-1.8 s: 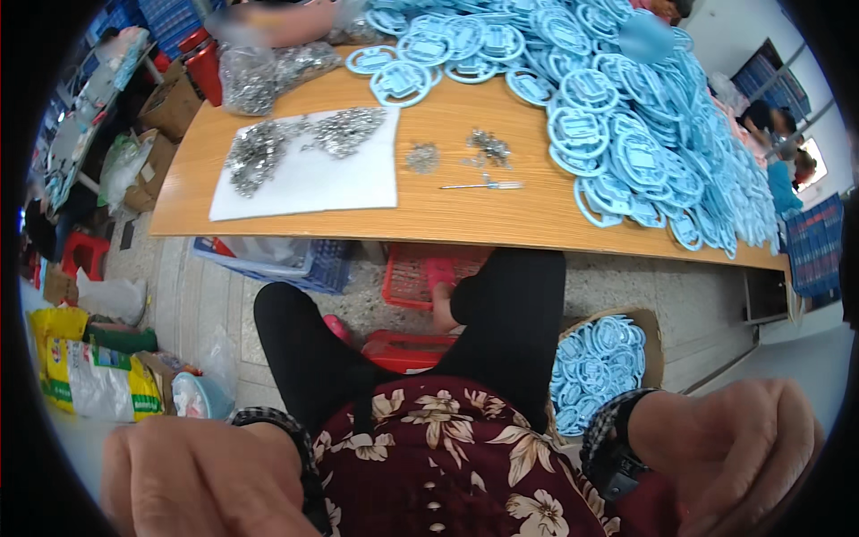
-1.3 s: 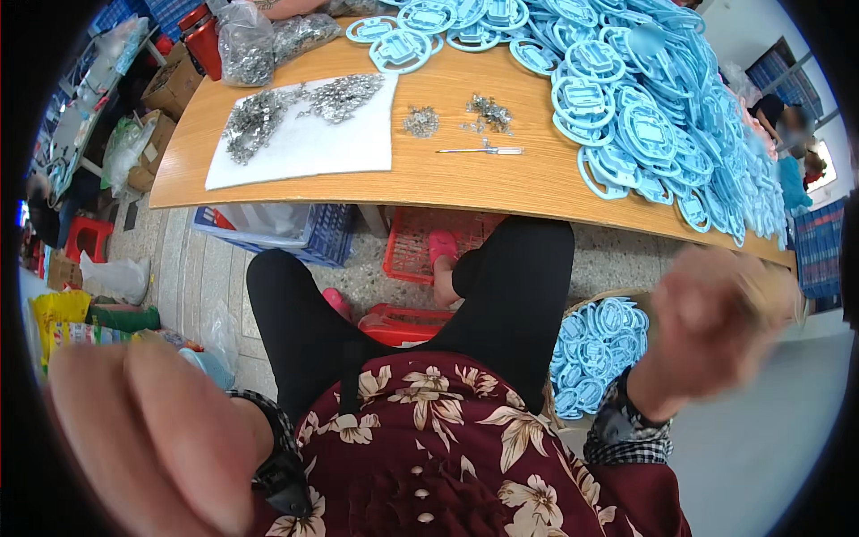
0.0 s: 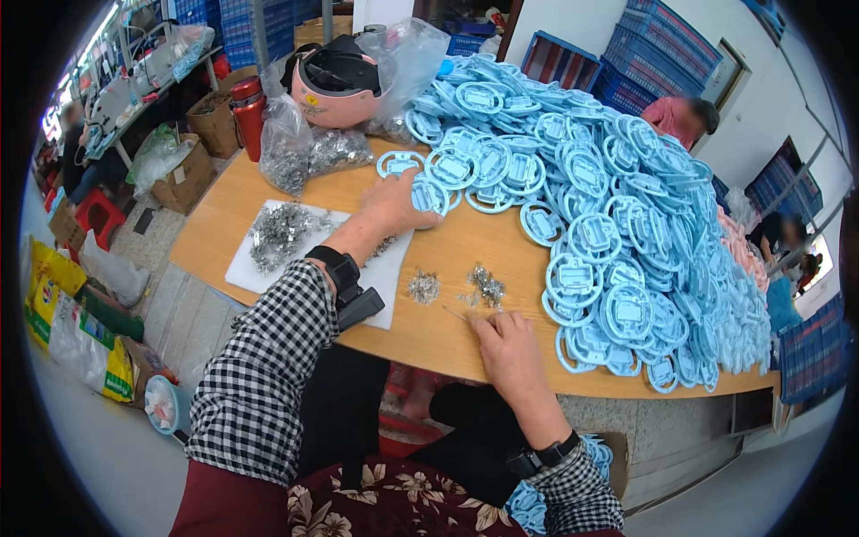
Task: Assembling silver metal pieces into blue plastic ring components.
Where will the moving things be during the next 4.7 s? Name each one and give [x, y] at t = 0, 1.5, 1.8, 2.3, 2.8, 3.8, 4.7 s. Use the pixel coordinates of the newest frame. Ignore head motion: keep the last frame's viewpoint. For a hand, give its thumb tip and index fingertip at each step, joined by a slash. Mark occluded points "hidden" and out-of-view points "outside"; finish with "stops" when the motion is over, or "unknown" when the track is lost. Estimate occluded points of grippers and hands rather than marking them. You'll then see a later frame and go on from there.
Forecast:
light blue plastic ring component: [428, 196] [464, 326] [435, 341] [426, 345] [440, 346] [427, 341] [440, 335]
small clear-handled screwdriver: [472, 322] [527, 340] [499, 364] [495, 325] [500, 326] [483, 351] [492, 357]
small silver metal piece: hidden hidden [480, 320] [480, 323] [466, 332] [463, 346] [472, 377]
left hand: [433, 216]/[415, 170] [448, 364]/[463, 298] [413, 340]/[426, 335] [433, 330]/[445, 331] [457, 330]/[455, 344] [432, 316]/[449, 318] [442, 317]/[444, 283]
right hand: [488, 339]/[479, 319] [500, 349]/[486, 349] [483, 370]/[479, 367] [489, 332]/[493, 328] [478, 342]/[481, 337] [471, 358]/[477, 357] [487, 371]/[488, 369]

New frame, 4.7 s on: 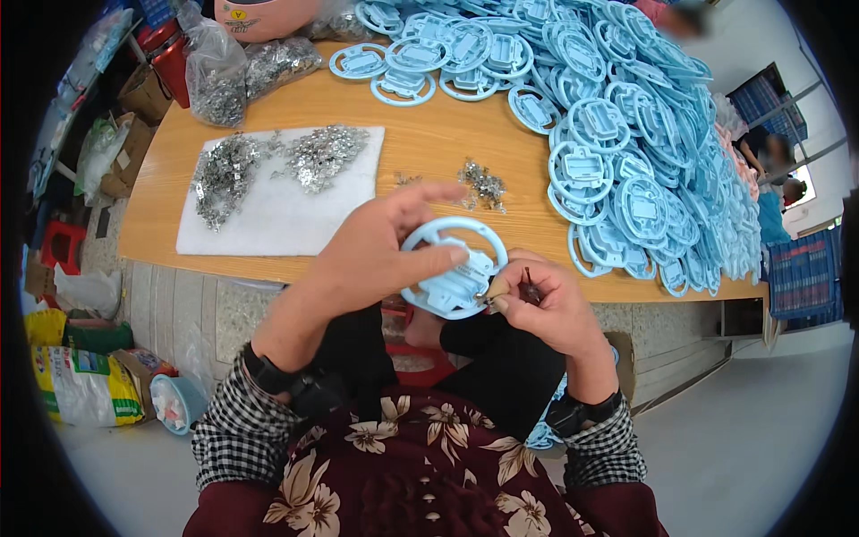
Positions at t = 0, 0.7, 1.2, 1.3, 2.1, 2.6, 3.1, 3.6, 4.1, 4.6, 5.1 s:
small clear-handled screwdriver: [529, 287] [539, 277] [492, 275] [489, 280] [490, 279] [484, 291] hidden hidden hidden hidden [489, 267]
small silver metal piece: [487, 303] [493, 258] hidden hidden hidden hidden hidden hidden hidden hidden hidden
left hand: [440, 236]/[433, 190] [455, 270]/[458, 233] [453, 273]/[456, 247] [452, 274]/[454, 249] [455, 269]/[455, 248] [456, 265]/[454, 246] [457, 267]/[457, 248] [455, 269]/[454, 248] [455, 265]/[454, 245] [455, 270]/[454, 247] [451, 266]/[450, 237]
right hand: [503, 293]/[503, 289] [506, 273]/[507, 262] [486, 275]/[488, 263] [487, 278]/[487, 264] [498, 290]/[484, 251] [494, 297]/[488, 269] [505, 291]/[494, 264] [503, 292]/[494, 267] [509, 295]/[499, 266] [504, 289]/[489, 261] [475, 303]/[502, 266]

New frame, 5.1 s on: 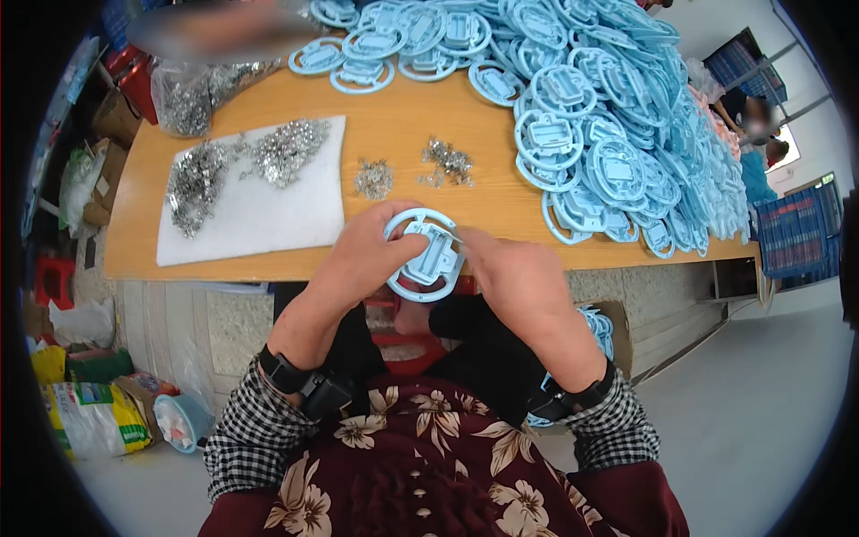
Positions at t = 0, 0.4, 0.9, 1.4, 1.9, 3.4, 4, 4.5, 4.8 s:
light blue plastic ring component: [424, 254] [451, 277] [413, 257] [420, 250] [415, 282] [342, 271] [375, 254] [377, 259] [381, 257]
small clear-handled screwdriver: [463, 243] [483, 241] [453, 256] [464, 252] [476, 248] [380, 167] [425, 219] [398, 249] [416, 239]
small silver metal piece: hidden hidden hidden hidden hidden [357, 207] [392, 224] hidden hidden
left hand: [423, 245]/[422, 217] [432, 256]/[441, 209] [422, 238]/[447, 219] [429, 228]/[450, 218] [403, 268]/[405, 236] [342, 233]/[343, 222] [365, 240]/[359, 218] [368, 241]/[367, 225] [370, 242]/[366, 222]
right hand: [453, 280]/[477, 240] [478, 247]/[473, 257] [457, 267]/[449, 238] [427, 317]/[435, 266] [468, 260]/[458, 263] [362, 213]/[371, 216] [396, 233]/[401, 229] [402, 252]/[399, 234] [423, 249]/[413, 225]

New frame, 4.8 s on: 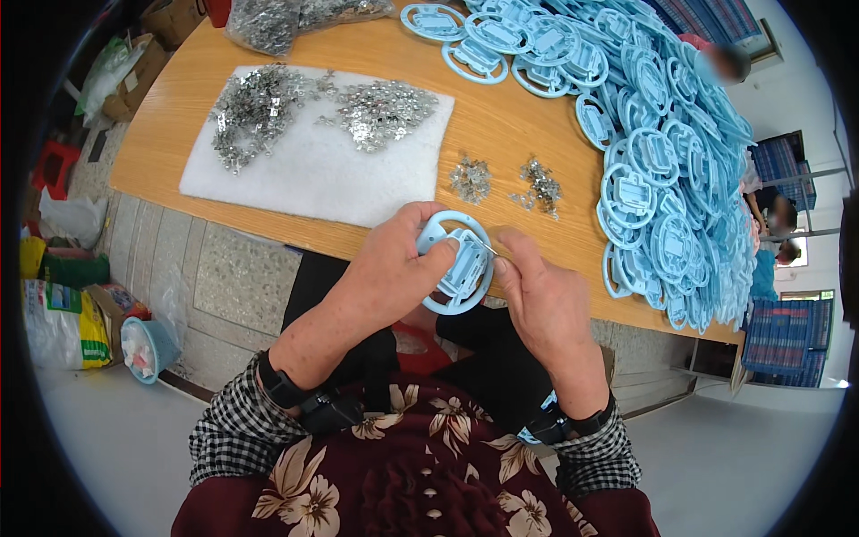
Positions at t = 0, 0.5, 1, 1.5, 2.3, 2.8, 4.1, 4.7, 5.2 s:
light blue plastic ring component: [455, 262] [456, 263] [457, 261] [454, 259] [439, 267] [448, 271] [447, 287] [443, 295] [486, 299]
small clear-handled screwdriver: [499, 256] hidden hidden hidden [502, 280] hidden [484, 294] [486, 298] [548, 305]
left hand: [452, 245]/[445, 218] [454, 245]/[447, 223] [449, 242]/[443, 217] [445, 240]/[445, 213] [458, 262]/[476, 237] [469, 262]/[493, 238] [460, 275]/[487, 264] [458, 288]/[486, 278] [454, 285]/[469, 255]
right hand: [503, 268]/[502, 242] [504, 272]/[493, 244] [505, 261]/[487, 243] [505, 261]/[508, 243] [507, 288]/[501, 274] [495, 295]/[489, 264] [491, 297]/[486, 244] [497, 299]/[481, 262] [528, 311]/[523, 281]

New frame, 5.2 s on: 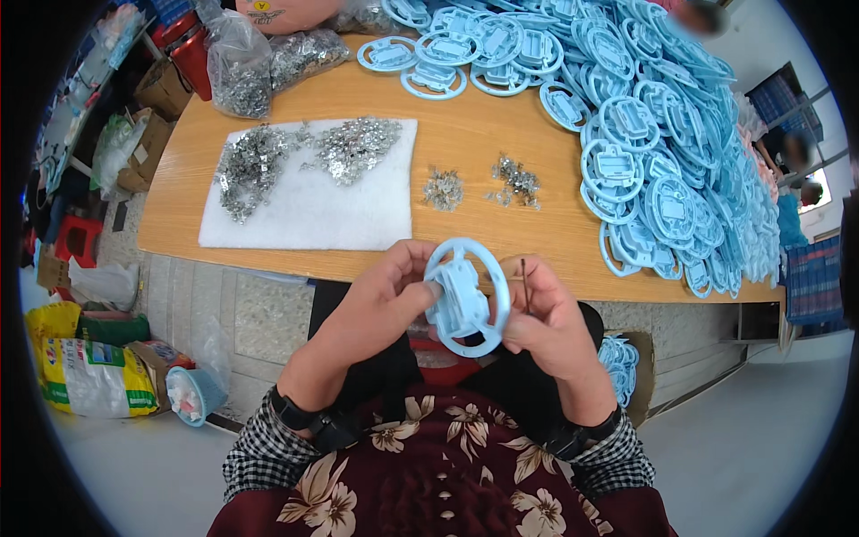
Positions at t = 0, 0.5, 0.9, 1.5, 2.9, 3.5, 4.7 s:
light blue plastic ring component: [466, 297] [410, 276] [415, 280] [417, 284] [428, 299] [438, 292] [410, 297]
small clear-handled screwdriver: [525, 291] [497, 216] [493, 203] [478, 195] [457, 259] [498, 251] [485, 266]
small silver metal piece: hidden hidden hidden [461, 198] [427, 250] hidden hidden
left hand: [435, 288]/[449, 260] [396, 266]/[398, 235] [408, 263]/[410, 230] [402, 240]/[420, 242] [412, 247]/[437, 243] [419, 246]/[444, 239] [412, 258]/[449, 263]
right hand: [504, 301]/[498, 273] [477, 215]/[485, 209] [475, 207]/[483, 202] [466, 203]/[477, 201] [455, 272]/[460, 264] [479, 262]/[477, 253] [444, 284]/[447, 248]

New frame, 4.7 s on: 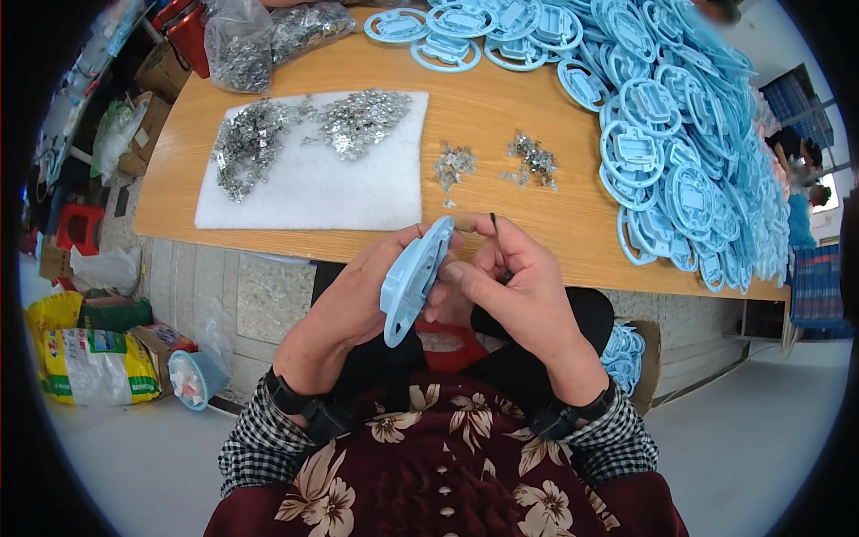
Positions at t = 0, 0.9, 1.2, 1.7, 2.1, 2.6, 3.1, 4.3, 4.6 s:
light blue plastic ring component: [417, 281] [477, 298] [579, 330] [603, 370] hidden hidden hidden hidden hidden
small clear-handled screwdriver: [499, 248] [561, 268] hidden hidden hidden [722, 248] [722, 207] [633, 194] [571, 154]
left hand: [420, 238]/[460, 244] [472, 279]/[510, 298] [486, 307]/[510, 303] [506, 332]/[524, 328] [516, 340]/[525, 330] [606, 327]/[604, 327] [604, 384]/[609, 374] [599, 365]/[614, 355] [564, 366]/[570, 349]
right hand: [454, 267]/[459, 228] [526, 288]/[512, 296] [610, 332]/[600, 339] [631, 377]/[622, 379] [656, 388]/[646, 385] [747, 223]/[731, 201] [748, 186]/[743, 162] [647, 157]/[621, 161] [574, 168]/[579, 178]

